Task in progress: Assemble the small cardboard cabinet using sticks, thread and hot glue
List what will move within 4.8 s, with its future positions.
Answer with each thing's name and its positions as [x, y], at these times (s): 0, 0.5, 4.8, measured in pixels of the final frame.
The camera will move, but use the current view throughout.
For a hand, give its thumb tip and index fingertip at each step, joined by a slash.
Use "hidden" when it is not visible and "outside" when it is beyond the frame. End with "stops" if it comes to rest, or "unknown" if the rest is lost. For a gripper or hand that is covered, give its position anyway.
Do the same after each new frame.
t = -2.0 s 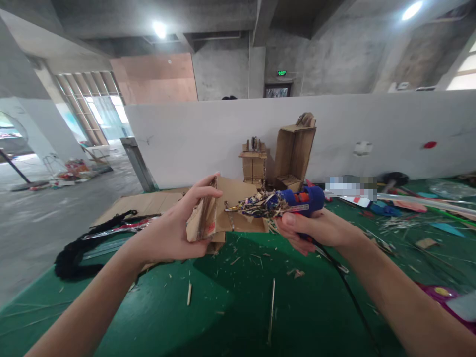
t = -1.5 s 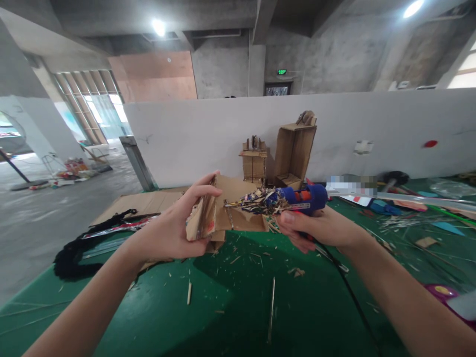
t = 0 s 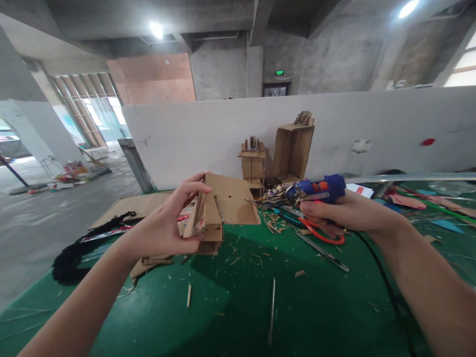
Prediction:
blue hot glue gun: [314, 190] [312, 192] [274, 219]
right hand: [298, 207]/[327, 227] [292, 207]/[317, 222] [270, 223]/[275, 220]

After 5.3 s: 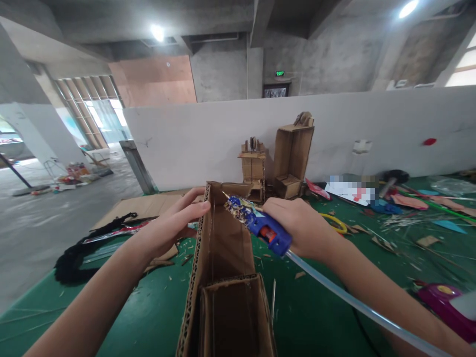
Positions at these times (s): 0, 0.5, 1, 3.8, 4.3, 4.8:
small cardboard cabinet: hidden [229, 272] [215, 220] [219, 212] stops
blue hot glue gun: [262, 226] [263, 224] [267, 209] [265, 225] stops
right hand: [261, 232]/[262, 223] [262, 229]/[264, 223] [273, 216]/[270, 205] [240, 240]/[234, 221] [238, 244]/[233, 221] [236, 246]/[231, 224]

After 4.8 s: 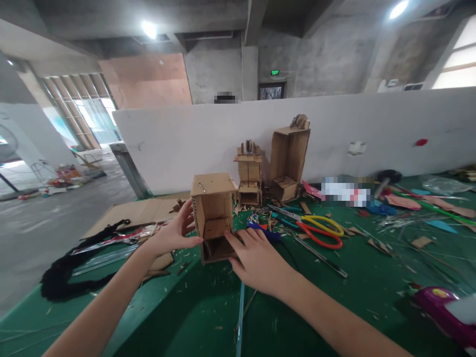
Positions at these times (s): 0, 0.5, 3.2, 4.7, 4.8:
black thread bundle: [65, 266] [65, 266] hidden [210, 270] [205, 270]
left hand: [204, 236]/[200, 196] [207, 246]/[207, 210] [133, 219]/[161, 203] [231, 266]/[234, 239] [225, 270]/[232, 240]
right hand: [233, 257]/[227, 233] [231, 260]/[224, 234] [241, 243]/[235, 224] [248, 228]/[246, 234] [249, 221]/[250, 228]

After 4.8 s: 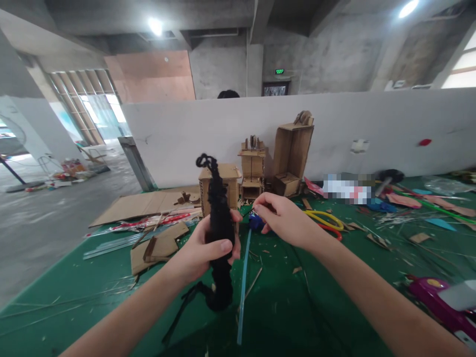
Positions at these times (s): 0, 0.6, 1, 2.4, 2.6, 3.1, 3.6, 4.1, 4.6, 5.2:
black thread bundle: [219, 231] [207, 229] [200, 235] [188, 213] [188, 213] [174, 207] [171, 210] [170, 208] [166, 208] [159, 208]
left hand: [233, 243]/[238, 221] [215, 251]/[223, 236] [207, 251]/[213, 238] [189, 220]/[202, 202] [182, 216]/[201, 202] [183, 208]/[188, 194] [166, 214]/[187, 191] [179, 198]/[180, 183] [181, 197]/[180, 183] [171, 191]/[178, 175]
right hand: [254, 207]/[254, 213] [268, 189]/[274, 194] [278, 179]/[286, 183] [322, 152]/[333, 161] [327, 153]/[340, 159] [345, 155]/[361, 152] [364, 154]/[378, 148] [385, 156]/[399, 148] [410, 156]/[419, 147] [375, 154]/[376, 149]

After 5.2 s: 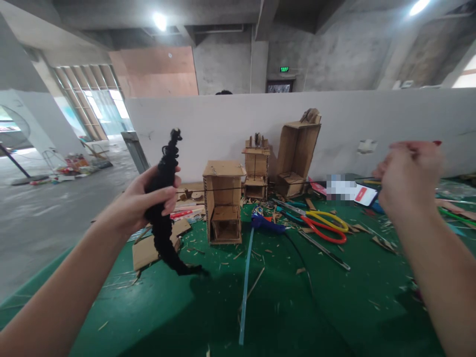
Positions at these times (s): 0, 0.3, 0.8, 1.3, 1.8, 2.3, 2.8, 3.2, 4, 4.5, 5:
black thread bundle: [162, 203] [163, 204] [248, 224] [290, 199] [350, 152] [370, 139] [298, 207] [290, 217] [228, 223] [211, 206] [169, 188]
small cardboard scrap: hidden hidden hidden [223, 284] [210, 239] [163, 228] [172, 232] [183, 237] stops
left hand: [174, 187]/[182, 170] [177, 206]/[184, 183] [248, 245]/[249, 200] [209, 287]/[214, 261] [213, 246]/[208, 256] [172, 226]/[167, 230] [174, 218]/[170, 197] [180, 224]/[187, 219] [253, 210]/[245, 197] [228, 196]/[227, 176] [196, 177]/[190, 166]
right hand: [388, 153]/[390, 147] [313, 193]/[307, 195] [228, 228]/[220, 209] [288, 173]/[277, 183] [378, 126]/[356, 141] [419, 107]/[403, 131] [309, 161]/[291, 179] [277, 183]/[277, 199] [257, 216]/[256, 227] [272, 197]/[270, 207] [287, 206]/[290, 218]

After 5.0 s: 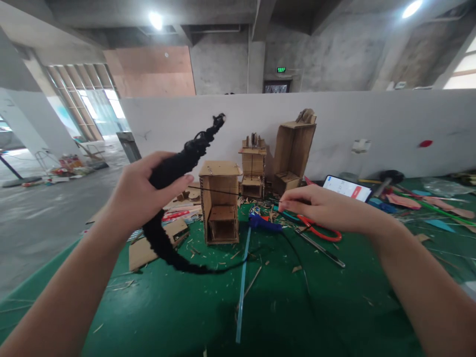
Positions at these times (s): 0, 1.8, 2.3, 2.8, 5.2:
black thread bundle: [164, 188] [148, 193] [163, 170] [170, 170] [175, 179]
slim metal utility knife: [321, 248] [321, 248] [321, 248] [321, 248] [296, 178]
left hand: [191, 177]/[185, 166] [183, 185]/[170, 165] [186, 174]/[181, 172] [190, 184]/[182, 180] [198, 179]/[193, 175]

